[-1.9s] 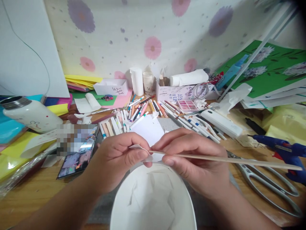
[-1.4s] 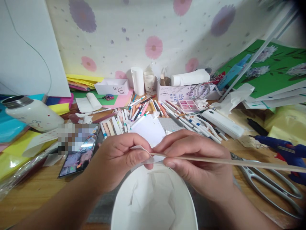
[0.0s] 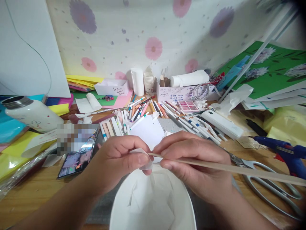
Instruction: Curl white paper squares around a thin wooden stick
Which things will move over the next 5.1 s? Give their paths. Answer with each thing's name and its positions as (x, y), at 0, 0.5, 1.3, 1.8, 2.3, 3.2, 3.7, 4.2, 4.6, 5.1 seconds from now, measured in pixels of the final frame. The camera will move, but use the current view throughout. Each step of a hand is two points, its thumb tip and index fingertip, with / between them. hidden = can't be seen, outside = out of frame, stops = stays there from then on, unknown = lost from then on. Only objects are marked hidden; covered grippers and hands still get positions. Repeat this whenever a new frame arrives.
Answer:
thin wooden stick: (227, 168) (226, 168) (224, 168) (225, 166) (224, 164) (222, 166) (223, 163) (230, 158) (225, 166) (227, 121)
white paper square: (145, 159) (146, 163) (145, 164) (145, 164) (146, 166) (145, 165) (145, 160) (147, 151) (143, 148) (152, 154)
left hand: (150, 158)/(147, 168) (152, 157)/(150, 173) (153, 158)/(149, 175) (152, 159)/(149, 177) (151, 166)/(150, 178) (152, 163)/(147, 172) (149, 160)/(146, 164) unknown
right hand: (158, 167)/(159, 167) (158, 167)/(158, 169) (157, 169)/(157, 169) (157, 170)/(158, 168) (156, 169)/(157, 170) (156, 172)/(156, 171) (156, 166)/(156, 169) (163, 155)/(164, 160) (157, 158)/(158, 164) (191, 122)/(195, 125)

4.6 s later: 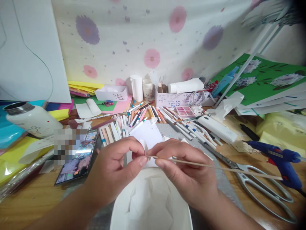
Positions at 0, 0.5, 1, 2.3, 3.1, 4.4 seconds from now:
thin wooden stick: (214, 167) (217, 128) (194, 146) (184, 162) (219, 168) (218, 169)
white paper square: (142, 152) (151, 158) hidden hidden hidden hidden
white paper square: hidden (171, 134) (153, 157) (142, 166) stops
left hand: (143, 154)/(143, 162) (143, 170)/(141, 182) (151, 156)/(149, 149) (151, 156)/(148, 163) (149, 152)/(144, 163) (149, 154)/(143, 164)
right hand: (155, 162)/(155, 167) (185, 128)/(190, 131) (162, 154)/(168, 152) (159, 163)/(159, 166) (158, 164)/(158, 170) (157, 166)/(156, 168)

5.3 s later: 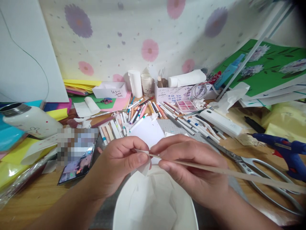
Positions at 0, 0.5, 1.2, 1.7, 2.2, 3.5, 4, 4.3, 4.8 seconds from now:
thin wooden stick: (225, 172) (229, 180) (227, 184) (227, 181) (226, 182) (224, 172) (226, 142) (223, 155) (230, 138)
white paper square: (144, 164) (145, 163) (145, 156) (148, 154) (149, 155) (147, 160) (147, 149) (151, 155) (144, 147)
left hand: (148, 155)/(147, 161) (150, 157)/(145, 157) (144, 156)/(144, 162) (143, 153)/(144, 162) (142, 153)/(145, 165) (142, 150)/(139, 164) (138, 142)/(139, 151) (142, 145)/(143, 155) (135, 142)/(138, 151)
right hand: (157, 166)/(159, 171) (158, 168)/(157, 172) (157, 163)/(156, 165) (156, 162)/(153, 166) (156, 162)/(153, 167) (156, 161)/(156, 168) (185, 154)/(190, 150) (162, 157)/(164, 159) (178, 146)/(184, 149)

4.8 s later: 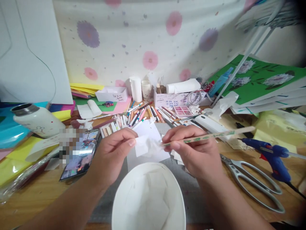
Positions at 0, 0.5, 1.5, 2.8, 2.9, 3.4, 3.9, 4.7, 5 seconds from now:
thin wooden stick: (208, 137) (199, 152) (195, 146) (201, 155) (201, 155) (202, 156) (203, 157) (205, 163) (206, 164)
white paper square: (142, 146) (141, 150) (141, 153) (138, 160) stops
left hand: (134, 142)/(136, 149) (137, 144)/(135, 155) (143, 152)/(141, 155) (145, 150)/(142, 157) (145, 149)/(142, 157) (146, 152)/(142, 160) (145, 153)/(139, 162) stops
right hand: (170, 144)/(174, 146) (156, 183)/(160, 183) (155, 153)/(158, 150) (153, 157)/(153, 161) (152, 158)/(153, 161) (152, 158)/(153, 162) (152, 159)/(153, 162) (153, 162)/(152, 164) (152, 162)/(152, 163)

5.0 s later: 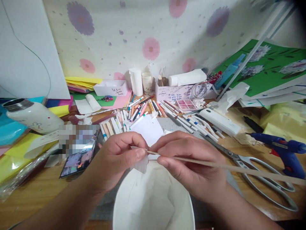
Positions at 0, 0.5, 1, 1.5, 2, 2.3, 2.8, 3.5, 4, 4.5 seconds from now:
thin wooden stick: (226, 167) (226, 169) (228, 170) (229, 174) (229, 178) (231, 178) (233, 170) (229, 167) (293, 183) (293, 229)
white paper square: (141, 162) (141, 162) (141, 163) (141, 164) (143, 163) (144, 162) (144, 157) (146, 156) (134, 179) hidden
left hand: (146, 152)/(138, 161) (146, 152)/(140, 161) (147, 153)/(139, 161) (149, 154)/(141, 161) (148, 152)/(145, 158) (149, 153)/(143, 153) (140, 148)/(133, 151) (141, 150)/(142, 161) (123, 172)/(120, 183) (128, 209)/(135, 207)
right hand: (156, 162)/(156, 165) (156, 162)/(155, 164) (156, 163)/(154, 165) (155, 165)/(155, 167) (158, 166)/(158, 167) (158, 163)/(156, 165) (160, 155)/(159, 160) (159, 156)/(158, 161) (191, 173)/(193, 180) (200, 223)/(202, 228)

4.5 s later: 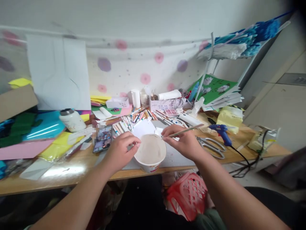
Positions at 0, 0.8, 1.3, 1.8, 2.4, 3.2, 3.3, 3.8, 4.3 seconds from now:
thin wooden stick: (184, 131) (212, 132) (179, 126) (173, 135) (157, 118) (166, 119) (170, 121) (167, 134) (163, 125)
pile of white paper squares: hidden (164, 132) (164, 132) (164, 134) (146, 122) stops
thick white paper square: hidden (169, 136) (169, 136) (168, 136) (148, 123) stops
thick white paper square: hidden (176, 142) (176, 142) (175, 142) (157, 131) (163, 124) (167, 128) (166, 137) (157, 132)
white paper square: hidden (180, 136) (180, 136) (178, 136) (165, 135) stops
left hand: (138, 142)/(141, 145) (147, 122)/(145, 122) (146, 124)/(145, 125) (143, 139)/(144, 136) (140, 131)/(141, 132) (148, 140)/(150, 142) (148, 141)/(151, 143) (148, 140)/(151, 144) (145, 131)/(147, 135)
right hand: (163, 138)/(164, 140) (191, 141)/(191, 143) (171, 127)/(169, 131) (178, 150)/(172, 131) (152, 127)/(151, 119) (163, 127)/(164, 128) (167, 128)/(170, 130) (164, 137)/(162, 134) (159, 133)/(160, 132)

